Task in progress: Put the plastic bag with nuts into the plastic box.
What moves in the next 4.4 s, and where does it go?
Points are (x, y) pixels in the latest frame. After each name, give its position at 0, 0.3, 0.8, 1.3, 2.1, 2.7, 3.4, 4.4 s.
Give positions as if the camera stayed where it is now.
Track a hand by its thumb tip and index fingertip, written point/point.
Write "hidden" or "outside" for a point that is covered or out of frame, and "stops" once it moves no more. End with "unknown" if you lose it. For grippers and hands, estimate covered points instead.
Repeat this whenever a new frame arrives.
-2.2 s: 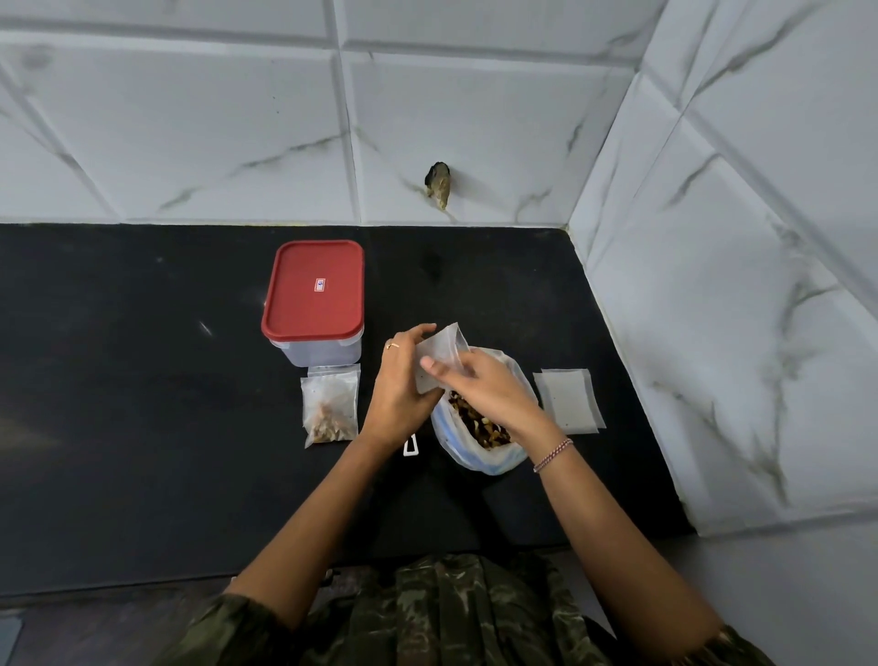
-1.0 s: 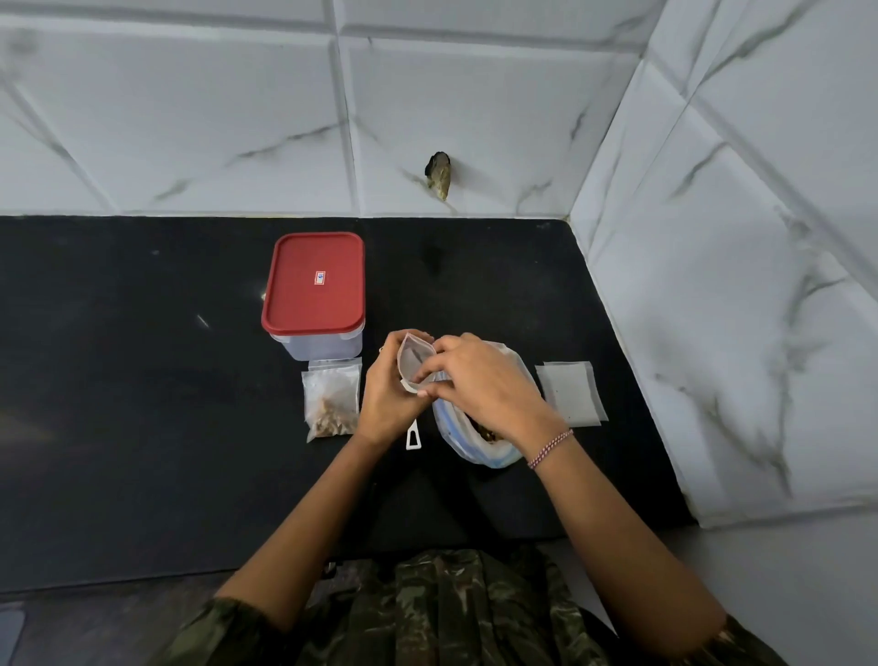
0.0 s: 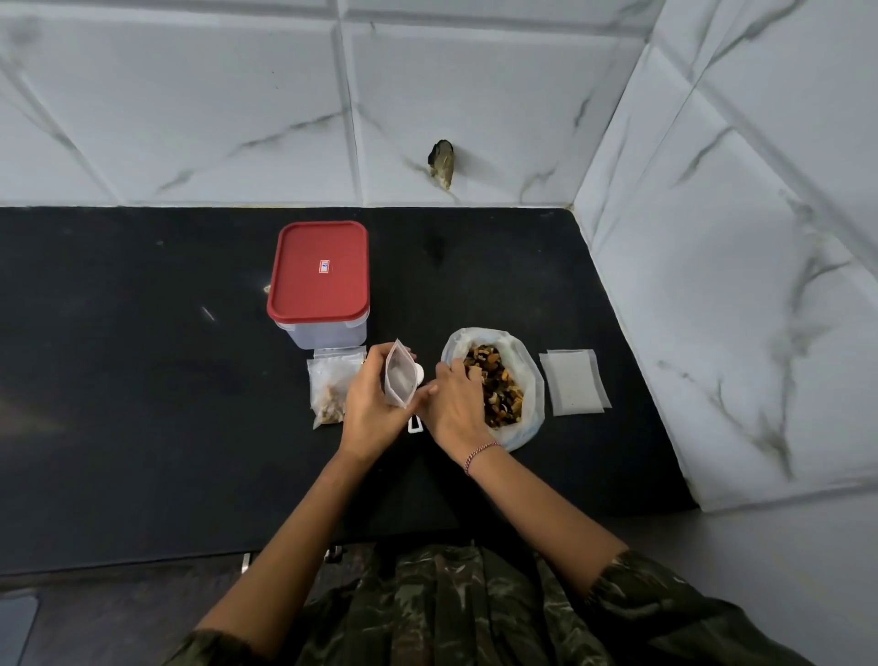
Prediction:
small clear zip bag: (399, 375) (400, 379) (430, 397) (444, 400) (452, 398) (458, 400) (449, 361) (447, 353)
white plastic measuring spoon: (416, 400) (423, 384) (516, 376) (506, 372) (520, 375) (532, 375) (516, 333) (470, 340)
left hand: (439, 382)/(409, 353) (439, 389)/(408, 358) (456, 414)/(435, 377) (470, 416)/(451, 383) (480, 413)/(464, 376) (489, 418)/(467, 382) (467, 375)/(443, 352) (476, 366)/(457, 340)
right hand: (419, 387)/(430, 389) (425, 389)/(432, 395) (515, 382)/(518, 371) (504, 380)/(499, 367) (521, 374)/(519, 372) (537, 379)/(530, 383) (516, 344)/(506, 355) (480, 357)/(474, 339)

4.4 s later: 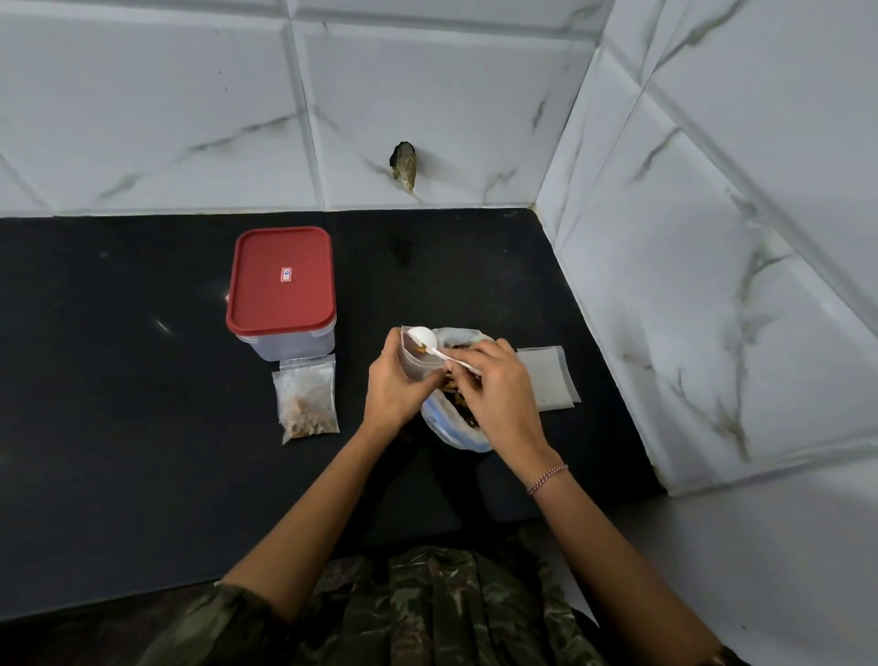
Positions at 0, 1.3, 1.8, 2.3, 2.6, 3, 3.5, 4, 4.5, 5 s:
small clear zip bag: (418, 358) (410, 385) (406, 391) (407, 393) (409, 388) (407, 389) (423, 403) (424, 403) (428, 404) (431, 404)
white plastic measuring spoon: (438, 352) (440, 378) (431, 394) (431, 379) (447, 372) (490, 386) (473, 381) (463, 379) (474, 384) (477, 389)
left hand: (448, 370)/(427, 344) (432, 399)/(411, 360) (427, 406)/(412, 374) (426, 404)/(411, 371) (426, 402)/(413, 372) (423, 402)/(410, 375) (437, 414)/(428, 391) (439, 413)/(430, 390) (444, 414)/(436, 391) (446, 414)/(439, 392)
right hand: (451, 361)/(444, 343) (456, 393)/(447, 371) (452, 412)/(441, 385) (456, 384)/(440, 368) (466, 380)/(455, 362) (504, 387)/(495, 373) (483, 384)/(473, 368) (478, 383)/(465, 371) (486, 376)/(475, 375) (492, 380)/(483, 383)

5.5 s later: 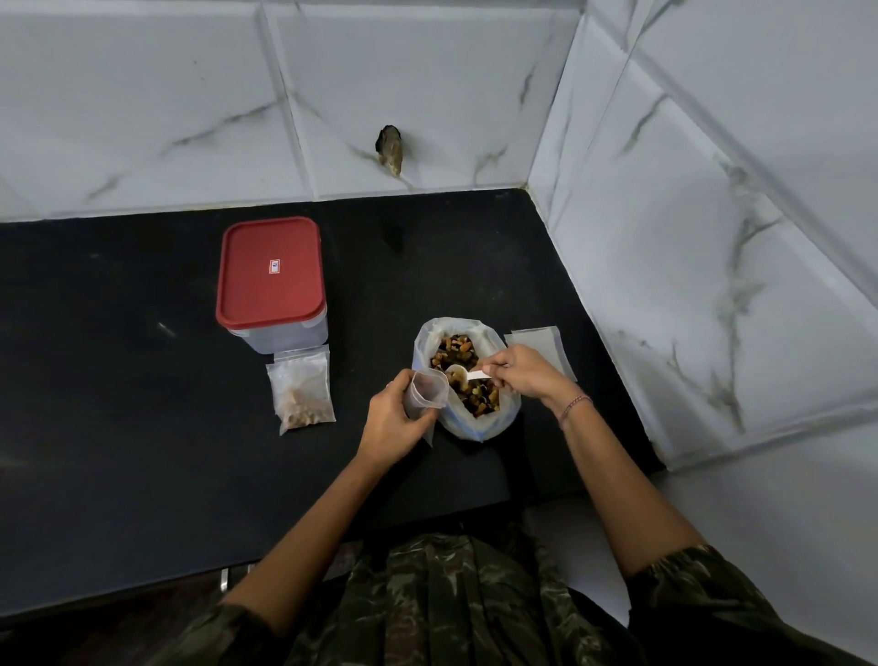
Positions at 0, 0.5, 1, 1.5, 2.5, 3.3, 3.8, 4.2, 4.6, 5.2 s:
small clear zip bag: (427, 393) (423, 397) (410, 383) (422, 384) (421, 392) (406, 376) (414, 365) (412, 364) (411, 364) (401, 374)
white plastic measuring spoon: (471, 375) (473, 379) (477, 359) (467, 370) (466, 376) (484, 356) (453, 349) (431, 353) (425, 355) (488, 366)
left hand: (441, 404)/(433, 385) (439, 408)/(433, 388) (425, 392)/(422, 373) (438, 395)/(434, 371) (435, 403)/(431, 377) (424, 385)/(417, 362) (427, 377)/(418, 358) (425, 375)/(416, 362) (430, 371)/(417, 353) (425, 379)/(412, 366)
right hand: (487, 369)/(476, 373) (488, 370)/(480, 375) (491, 352)/(483, 349) (480, 365)/(473, 360) (479, 367)/(470, 368) (506, 356)/(494, 358) (477, 345)/(466, 352) (446, 351)/(435, 336) (446, 377)/(436, 352) (497, 364)/(490, 350)

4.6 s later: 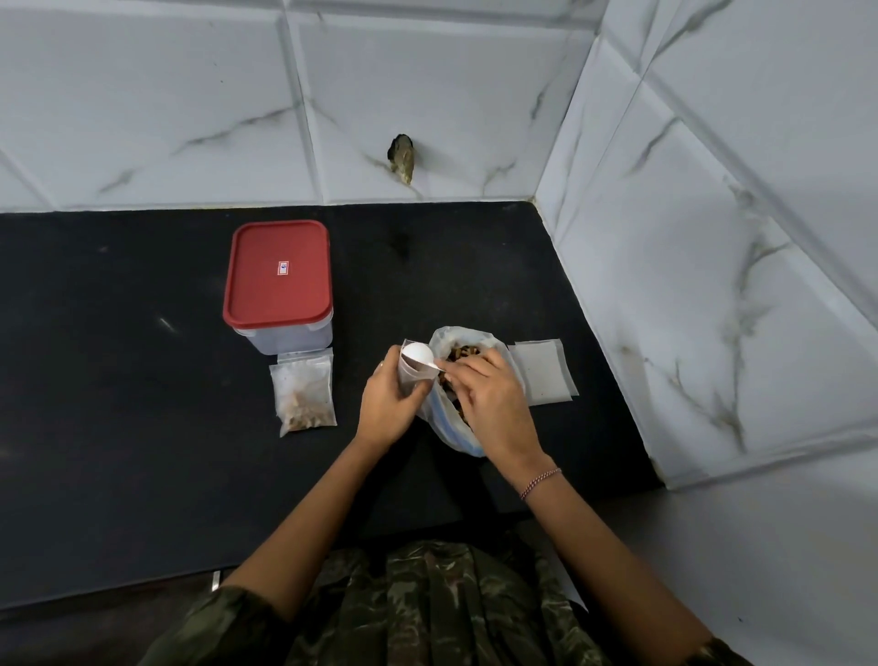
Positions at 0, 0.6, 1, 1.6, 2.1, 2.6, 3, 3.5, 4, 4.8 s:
small clear zip bag: (416, 371) (405, 381) (419, 403) (428, 419) (430, 423) (434, 422) (433, 420) (413, 398) (431, 400) (420, 392)
white plastic measuring spoon: (431, 363) (492, 376) (481, 381) (477, 385) (475, 389) (474, 386) (468, 386) (489, 371) (470, 373) (461, 370)
left hand: (434, 379)/(421, 360) (429, 387)/(416, 373) (439, 409)/(431, 394) (447, 431)/(433, 414) (445, 433)/(440, 409) (445, 433)/(446, 409) (444, 430)/(445, 408) (426, 405)/(423, 391) (445, 407)/(447, 396) (437, 396)/(437, 390)
right hand: (450, 386)/(442, 360) (501, 375)/(495, 361) (488, 394)/(483, 370) (490, 388)/(479, 366) (487, 378)/(484, 380) (486, 378)/(479, 376) (478, 378)/(471, 376) (504, 366)/(497, 362) (482, 374)/(472, 363) (470, 379)/(464, 367)

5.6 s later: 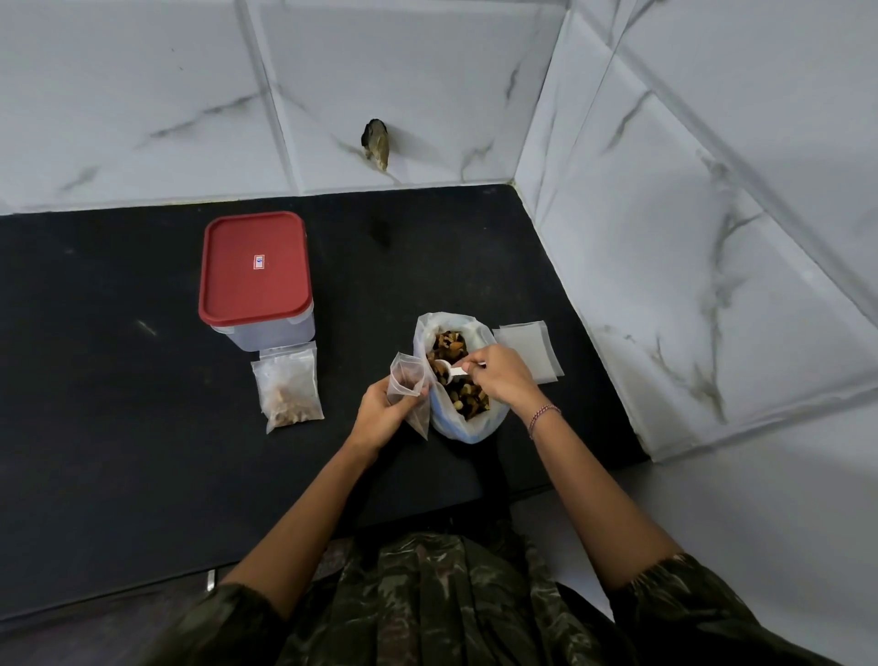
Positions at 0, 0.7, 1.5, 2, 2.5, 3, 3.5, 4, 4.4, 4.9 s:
small clear zip bag: (409, 383) (399, 383) (390, 361) (389, 361) (351, 364) (334, 374) (352, 374) (388, 369) (399, 357) (401, 359)
white plastic measuring spoon: (453, 371) (473, 358) (406, 361) (417, 359) (410, 367) (380, 390) (384, 408) stops
left hand: (426, 390)/(429, 379) (423, 390)/(417, 370) (417, 369)/(395, 355) (415, 368)/(389, 362) (377, 368)/(351, 363) (360, 377)/(333, 368) (377, 385)/(353, 359) (390, 382)/(388, 378) (374, 348)/(378, 346) (384, 337)/(382, 340)
right hand: (462, 361)/(455, 360) (492, 359)/(483, 366) (423, 374)/(416, 360) (422, 364)/(430, 358) (403, 382)/(415, 374) (386, 394)/(391, 382) (358, 389)/(363, 384) (413, 352)/(403, 329) (427, 341)/(420, 318) (396, 345)/(396, 335)

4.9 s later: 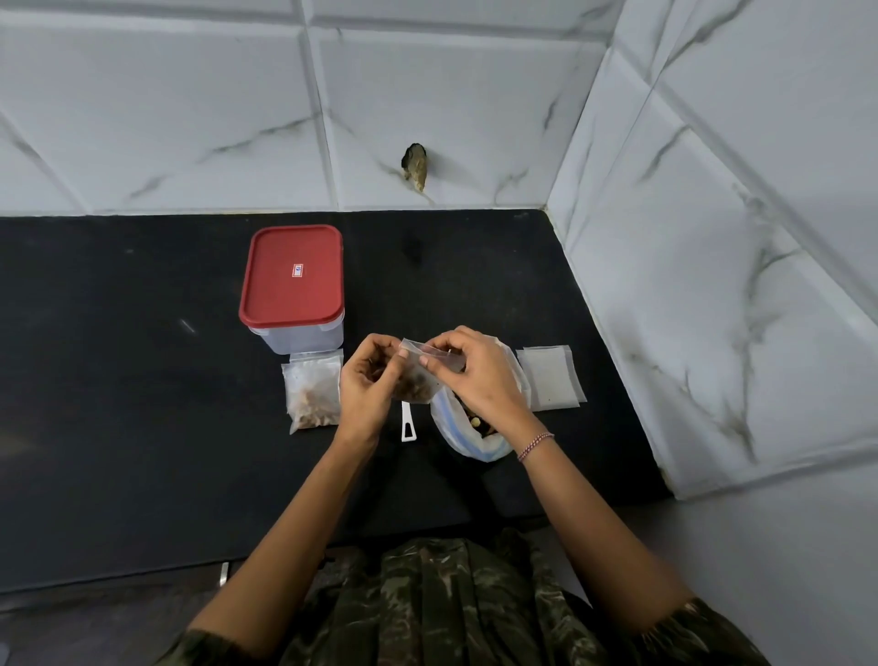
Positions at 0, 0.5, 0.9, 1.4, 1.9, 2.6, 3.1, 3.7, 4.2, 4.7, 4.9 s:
small clear zip bag: (424, 371) (421, 374) (423, 380) (416, 376) (417, 372) (410, 374) (365, 393) (315, 401) (317, 397) (309, 397) (309, 396)
left hand: (409, 348)/(407, 351) (411, 352)/(413, 355) (418, 358)/(418, 351) (406, 351)/(408, 355) (408, 349)/(410, 351) (406, 354)/(404, 356) (332, 371)/(351, 376) (289, 390)/(302, 408) (290, 379)/(296, 388) (302, 410)/(300, 377) (302, 411)/(298, 377)
right hand: (421, 357)/(421, 347) (426, 352)/(426, 348) (429, 354)/(430, 353) (428, 354)/(425, 351) (435, 351)/(428, 339) (434, 348)/(429, 348) (375, 368)/(373, 379) (319, 398)/(323, 411) (313, 408)/(343, 382) (316, 428)/(317, 386) (312, 428)/(315, 385)

